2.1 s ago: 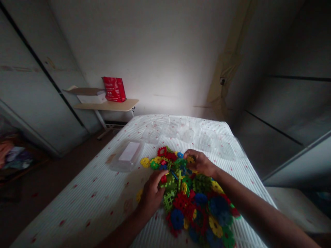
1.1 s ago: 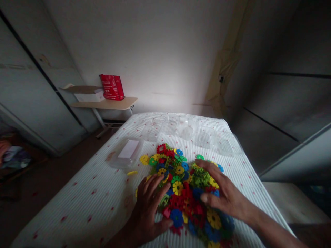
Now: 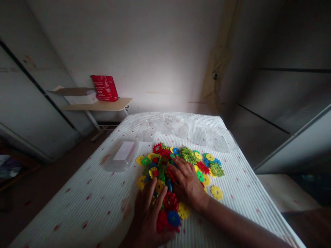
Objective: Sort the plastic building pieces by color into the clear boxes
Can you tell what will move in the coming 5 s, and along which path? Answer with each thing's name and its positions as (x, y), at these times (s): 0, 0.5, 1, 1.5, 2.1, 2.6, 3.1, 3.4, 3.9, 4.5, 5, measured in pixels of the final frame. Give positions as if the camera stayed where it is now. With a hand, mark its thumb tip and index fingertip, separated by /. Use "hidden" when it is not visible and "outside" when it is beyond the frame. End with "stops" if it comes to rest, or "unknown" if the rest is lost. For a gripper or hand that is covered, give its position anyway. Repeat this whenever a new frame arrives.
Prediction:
left hand: (172, 233)/(165, 190) (173, 193)/(164, 167) (174, 200)/(167, 172) (172, 199)/(165, 168) (180, 194)/(164, 164) (166, 181)/(161, 174) (148, 165)/(155, 160) (150, 168)/(153, 160) (151, 175)/(156, 172) (163, 148)/(164, 145) (173, 148)/(170, 141)
right hand: (175, 182)/(168, 166) (214, 167)/(215, 156) (187, 153)/(184, 145) (194, 183)/(194, 160) (181, 165)/(177, 153) (168, 156)/(167, 149) (201, 172)/(198, 166) (200, 159)/(196, 157) (175, 173)/(174, 175) (184, 153)/(185, 144) (175, 149)/(177, 142)

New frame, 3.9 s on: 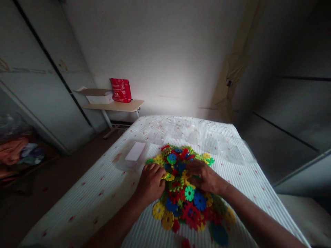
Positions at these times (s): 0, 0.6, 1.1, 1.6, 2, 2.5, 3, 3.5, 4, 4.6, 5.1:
pile of colorful plastic building pieces: (185, 189) (183, 190) (181, 187) (182, 190) (181, 191) (182, 181) stops
clear plastic box: (175, 130) (175, 130) (175, 130) (175, 130) (175, 130) (176, 129) (175, 135) (175, 137) stops
clear plastic box: (193, 134) (193, 134) (193, 134) (193, 134) (193, 134) (193, 133) (192, 139) (191, 142) stops
left hand: (161, 179)/(166, 177) (174, 153)/(175, 150) (183, 154)/(180, 146) (183, 167)/(181, 161) (184, 170)/(182, 166) (180, 138)/(184, 135) (180, 143)/(184, 139) (172, 138)/(176, 135) (167, 139)/(168, 132) stops
right hand: (187, 181)/(186, 183) (195, 160)/(196, 151) (186, 155)/(187, 148) (188, 168)/(186, 159) (192, 172)/(186, 168) (196, 138)/(192, 136) (197, 144)/(193, 145) (209, 146)/(202, 140) (201, 138)/(203, 138) (201, 147)/(201, 143) (237, 149)/(230, 142)

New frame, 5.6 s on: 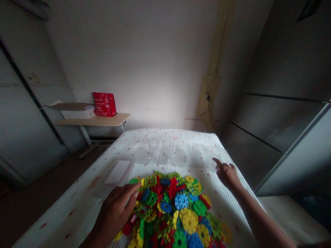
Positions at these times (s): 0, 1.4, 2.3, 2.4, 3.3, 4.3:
pile of colorful plastic building pieces: (171, 210) (172, 210) (174, 217) (174, 217) (170, 221) (170, 221)
lime green plastic gear: hidden hidden hidden hidden (171, 190) (200, 169)
left hand: (135, 195)/(142, 186) outside/(177, 206) (149, 216)/(148, 193) (149, 200)/(151, 183) (150, 181)/(153, 184) (150, 182)/(151, 185)
right hand: (221, 170)/(214, 159) outside/(168, 214) (203, 189)/(201, 182) (200, 192)/(197, 182) (174, 189)/(171, 181) (201, 167)/(201, 163)

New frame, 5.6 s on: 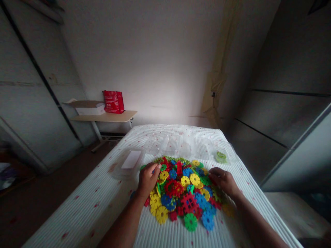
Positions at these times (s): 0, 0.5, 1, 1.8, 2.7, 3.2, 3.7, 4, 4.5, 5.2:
red plastic building piece: hidden hidden hidden (165, 167) (162, 171) (164, 170) (164, 168) (162, 166) (162, 164) (159, 161)
left hand: (160, 166)/(160, 170) (158, 165)/(160, 166) (165, 170)/(167, 160) (159, 168)/(165, 161) (155, 170)/(162, 166) (159, 174)/(165, 167) (164, 174)/(168, 169) (162, 173)/(165, 162) (159, 173)/(162, 169) (155, 169)/(162, 161)

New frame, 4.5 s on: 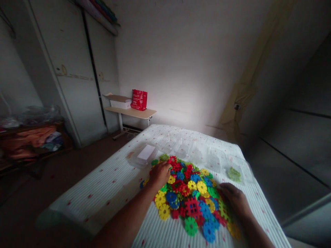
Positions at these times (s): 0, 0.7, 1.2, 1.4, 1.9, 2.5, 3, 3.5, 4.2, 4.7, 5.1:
red plastic building piece: (172, 163) (170, 160) (171, 162) (171, 162) (170, 159) (169, 145) stops
yellow plastic flower discs: hidden hidden hidden hidden hidden hidden (201, 188) (201, 188) (204, 189) (224, 159) (213, 164)
left hand: (168, 171)/(172, 169) (165, 166)/(173, 161) (173, 176)/(172, 167) (172, 176)/(173, 170) (164, 158)/(167, 155) (166, 138)/(167, 134) (159, 168)/(163, 168) (163, 173)/(165, 174) stops
right hand: (221, 188)/(219, 188) (221, 188)/(219, 188) (221, 188)/(219, 188) (221, 188)/(219, 188) (220, 187)/(219, 188) (220, 187)/(219, 188) (219, 187)/(218, 189) (217, 187)/(215, 183) (205, 187)/(203, 185) (226, 160)/(225, 158) (223, 176)/(219, 175)

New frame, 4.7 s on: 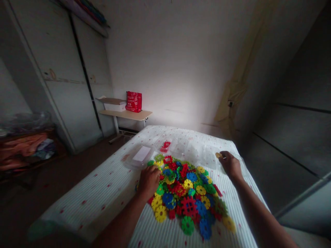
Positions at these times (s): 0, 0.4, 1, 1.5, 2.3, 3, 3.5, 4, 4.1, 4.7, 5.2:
yellow plastic flower discs: (219, 156) (208, 161) stops
left hand: (157, 175)/(162, 175) (157, 175)/(161, 175) (160, 173)/(168, 170) (185, 167)/(188, 164) (185, 166)/(186, 165) (182, 166)/(183, 162) (159, 161)/(163, 157) (161, 163)/(163, 159) (162, 163)/(163, 160) (186, 186)/(193, 176) (189, 190)/(195, 178)
right hand: (220, 156)/(219, 154) (218, 173)/(214, 172) (216, 180)/(214, 180) (217, 179)/(214, 179) (217, 179)/(214, 180) (217, 179)/(215, 179) (217, 180)/(214, 179) (217, 180)/(214, 179) (217, 180)/(214, 179) (209, 178)/(206, 175) (203, 179)/(204, 175)

